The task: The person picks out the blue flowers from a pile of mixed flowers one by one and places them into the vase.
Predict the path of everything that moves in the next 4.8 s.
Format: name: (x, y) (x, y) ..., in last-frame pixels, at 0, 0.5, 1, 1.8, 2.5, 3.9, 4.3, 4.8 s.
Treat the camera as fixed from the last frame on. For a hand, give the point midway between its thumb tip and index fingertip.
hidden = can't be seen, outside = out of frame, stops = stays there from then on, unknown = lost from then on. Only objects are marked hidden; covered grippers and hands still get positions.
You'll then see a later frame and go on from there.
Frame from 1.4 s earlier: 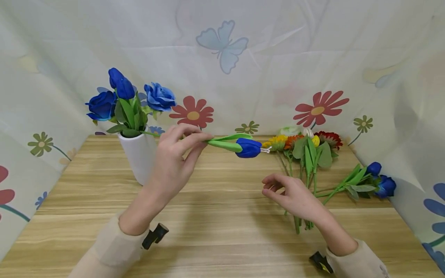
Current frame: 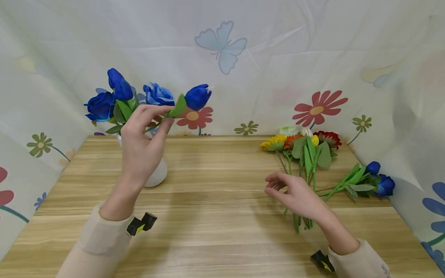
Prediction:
blue tulip with white stamens: (177, 109) (164, 107) (156, 100) (151, 96) (138, 92) (135, 107) (138, 114) (135, 114)
blue tulip with green leaves: (353, 179) (353, 179) (353, 179) (353, 179) (353, 179) (353, 179) (353, 179) (358, 169)
left hand: (179, 115) (166, 115) (159, 111) (153, 107) (143, 106) (143, 119) (147, 126) (143, 123)
right hand: (267, 184) (274, 182) (285, 185) (301, 183) (320, 182) (333, 185) (332, 187) (336, 187)

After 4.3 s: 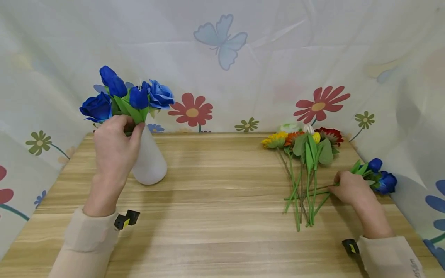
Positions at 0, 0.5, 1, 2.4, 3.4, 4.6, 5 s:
blue tulip with green leaves: hidden (342, 178) (341, 176) hidden (339, 169) (343, 166) (345, 159)
blue tulip with green leaves: (362, 171) (361, 169) (355, 166) hidden hidden hidden (352, 153)
dark blue rose: (384, 182) (382, 181) (381, 182) hidden (379, 183) (391, 178) (399, 166)

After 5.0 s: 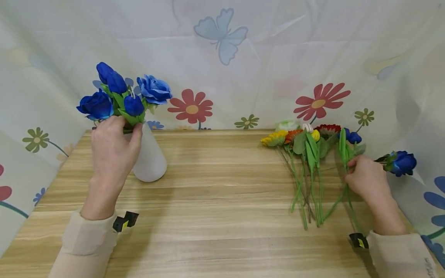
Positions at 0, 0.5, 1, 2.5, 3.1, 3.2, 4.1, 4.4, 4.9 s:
blue tulip with green leaves: (345, 157) (344, 150) (342, 145) (335, 165) (335, 166) (335, 165) (335, 158) (338, 153) (327, 150)
blue tulip with green leaves: (353, 151) (351, 148) hidden (345, 162) (348, 162) stops
dark blue rose: (399, 164) (396, 141) (364, 141) (360, 160) stops
right hand: (349, 170) (348, 164) (346, 164) (332, 181) (335, 169) (335, 169) (337, 177) (337, 171) (326, 166)

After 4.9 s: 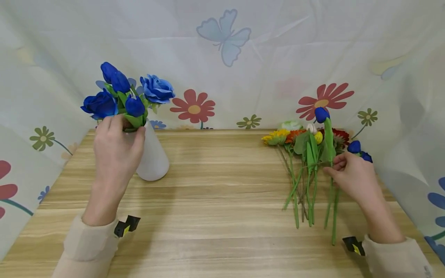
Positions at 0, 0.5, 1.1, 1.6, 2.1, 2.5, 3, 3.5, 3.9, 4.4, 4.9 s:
blue tulip with green leaves: (330, 151) (311, 151) (279, 153) (252, 158) (240, 160) (235, 160) (233, 154) (234, 155) (235, 155) (233, 151) (234, 151)
left hand: (143, 126) (162, 135) (222, 165) (241, 175) (243, 173) (240, 173) (237, 167) (237, 166) (232, 162) (225, 151) (222, 144)
right hand: (329, 167) (309, 167) (279, 173) (254, 178) (240, 181) (235, 185) (234, 190) (237, 186) (251, 180) (263, 174) (265, 175)

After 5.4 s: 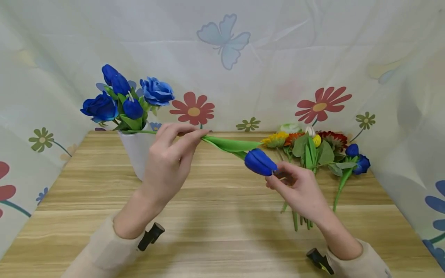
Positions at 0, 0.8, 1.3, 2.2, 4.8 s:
blue tulip with green leaves: (222, 144) (195, 118) (172, 105) (138, 101) (146, 112)
left hand: (208, 135) (185, 117) (170, 109) (145, 109) (149, 124)
right hand: (269, 175) (269, 175) (270, 175) (291, 170) (340, 188)

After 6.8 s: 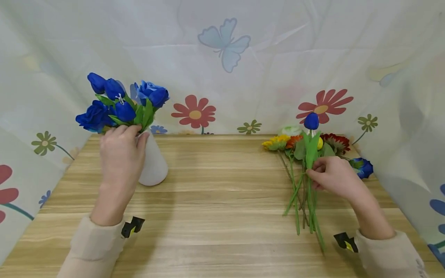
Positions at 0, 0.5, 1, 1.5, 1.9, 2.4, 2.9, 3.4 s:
blue tulip with green leaves: (310, 158) (292, 158) (273, 160) (254, 165) (241, 169) (237, 166) (233, 158) (234, 161)
left hand: (151, 130) (155, 135) (202, 159) (234, 173) (244, 177) (241, 173) (238, 166) (240, 167)
right hand: (308, 172) (292, 171) (273, 173) (254, 180) (241, 185) (237, 185) (235, 193) (235, 194)

